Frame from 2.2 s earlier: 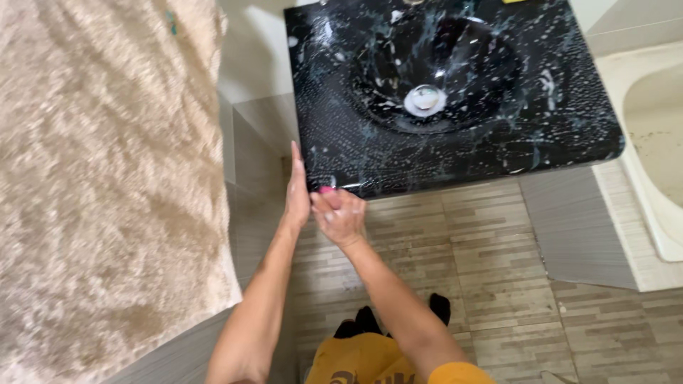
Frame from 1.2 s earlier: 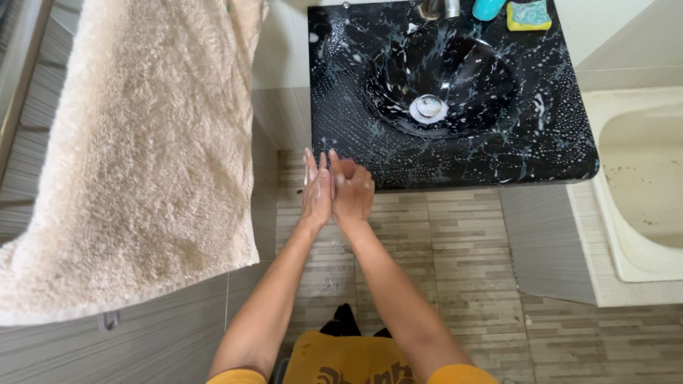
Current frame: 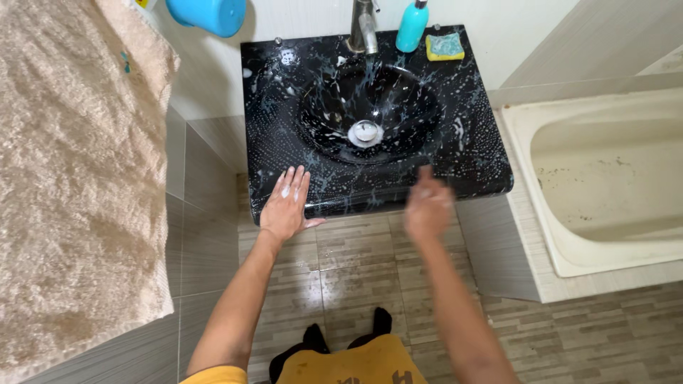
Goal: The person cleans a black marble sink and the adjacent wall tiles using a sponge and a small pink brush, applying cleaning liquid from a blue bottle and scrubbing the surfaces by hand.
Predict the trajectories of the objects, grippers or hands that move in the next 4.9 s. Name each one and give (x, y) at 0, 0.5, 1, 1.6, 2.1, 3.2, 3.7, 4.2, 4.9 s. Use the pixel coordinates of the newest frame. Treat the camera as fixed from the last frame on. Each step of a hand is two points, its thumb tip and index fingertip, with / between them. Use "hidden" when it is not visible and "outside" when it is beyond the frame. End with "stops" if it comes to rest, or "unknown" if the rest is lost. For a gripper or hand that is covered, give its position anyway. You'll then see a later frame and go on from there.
small pink scrub brush: hidden hidden (411, 195) hidden hidden (278, 206) (248, 152) (288, 175) (341, 206)
left hand: (326, 223)/(305, 171) (334, 220)/(312, 168) (341, 219)/(314, 168) (315, 201)/(290, 170) (289, 202)/(257, 183) (264, 213)/(251, 200) (252, 218)/(253, 208) (251, 221)/(251, 209) (261, 223)/(251, 206)
right hand: (417, 187)/(429, 169) (420, 176)/(436, 155) (401, 189)/(413, 164) (376, 156)/(386, 133) (340, 168)/(351, 145) (273, 214)/(275, 184) (237, 158)/(245, 139) (234, 142)/(243, 124) (334, 209)/(347, 197)

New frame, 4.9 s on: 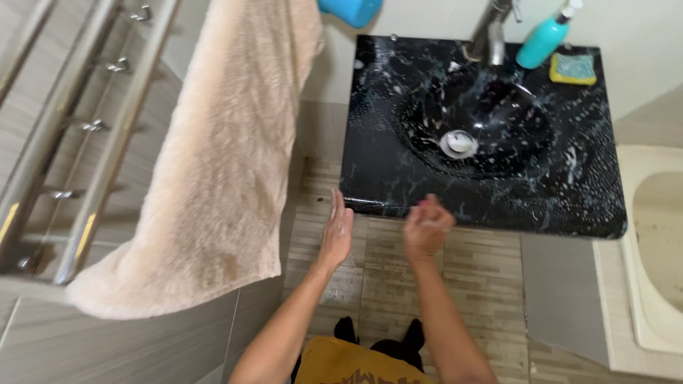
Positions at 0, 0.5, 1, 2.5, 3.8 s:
small pink scrub brush: (424, 208) (452, 233) (362, 233) (409, 187) (470, 186)
left hand: (348, 210)/(337, 192) (347, 204)/(341, 186) (338, 210)/(339, 197) (416, 193)/(396, 164) (478, 197)/(475, 191)
right hand: (416, 210)/(431, 200) (490, 235)/(469, 216) (376, 222)/(360, 219) (437, 164)/(440, 151) (445, 163)/(433, 153)

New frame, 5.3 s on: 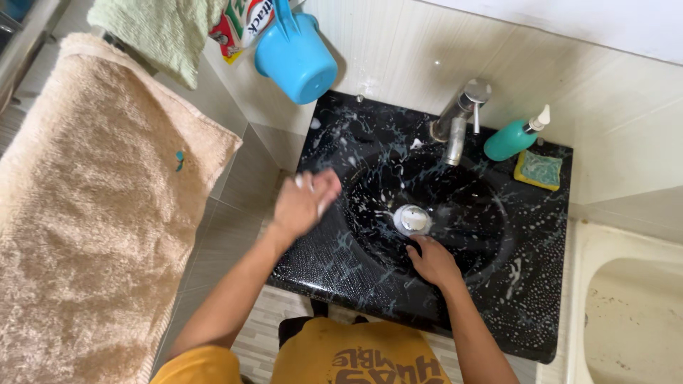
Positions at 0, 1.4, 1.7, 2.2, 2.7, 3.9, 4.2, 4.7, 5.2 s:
small pink scrub brush: (327, 187) (319, 156) (334, 179) (320, 186) (308, 197) (292, 278) (281, 268) (314, 263) (342, 257)
left hand: (332, 195)/(323, 181) (303, 249)/(282, 231) (313, 256)/(290, 233) (313, 261)/(283, 238) (279, 256)/(257, 238) (234, 267)/(260, 239) (233, 263)/(258, 234) (292, 256)/(288, 233) (320, 250)/(304, 223)
right hand: (409, 246)/(413, 235) (319, 169)/(317, 148) (340, 190)/(332, 175) (318, 193)/(313, 173) (307, 204)/(301, 182) (292, 285)/(281, 261) (280, 277)/(286, 257) (314, 277)/(310, 250) (349, 262)/(341, 239)

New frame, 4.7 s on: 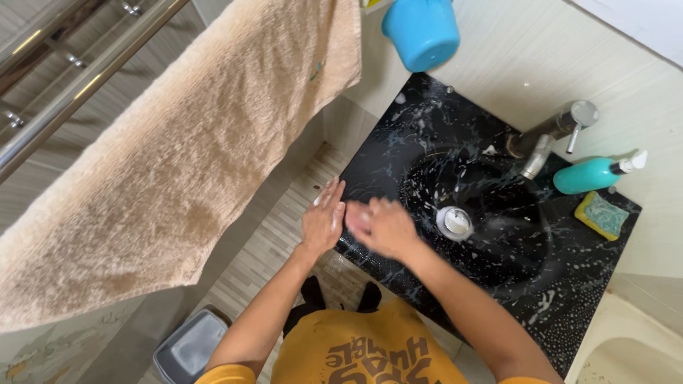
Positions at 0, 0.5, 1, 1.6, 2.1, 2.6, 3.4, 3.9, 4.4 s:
small pink scrub brush: (356, 217) (384, 219) (402, 203) (424, 164) (435, 146) (433, 125) (485, 126) (492, 126) (480, 102)
left hand: (341, 203)/(341, 182) (367, 206)/(360, 177) (382, 200)/(375, 169) (383, 192)/(377, 162) (392, 179)/(386, 149) (401, 171)/(395, 139) (413, 166)/(405, 128) stops
right hand: (354, 228)/(355, 204) (391, 225)/(387, 203) (408, 208)/(404, 190) (417, 175)/(420, 157) (428, 152)/(441, 134) (426, 137)/(440, 120) (469, 138)/(486, 122) (479, 133)/(486, 130) (474, 102)/(499, 93)

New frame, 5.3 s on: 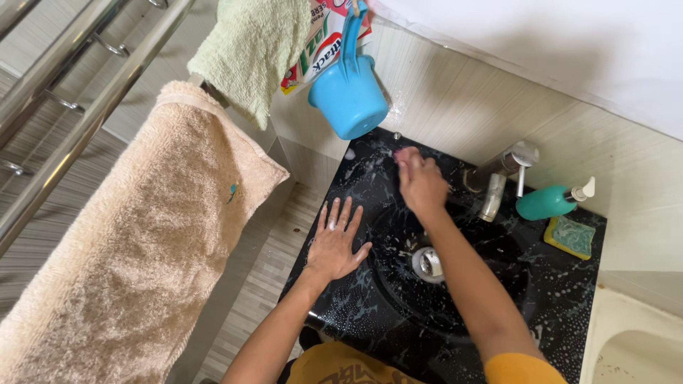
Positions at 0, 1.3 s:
small pink scrub brush: (404, 158) (452, 288)
left hand: (370, 244)/(358, 205) (412, 228)/(419, 193)
right hand: (402, 164)/(412, 151) (541, 246)/(560, 235)

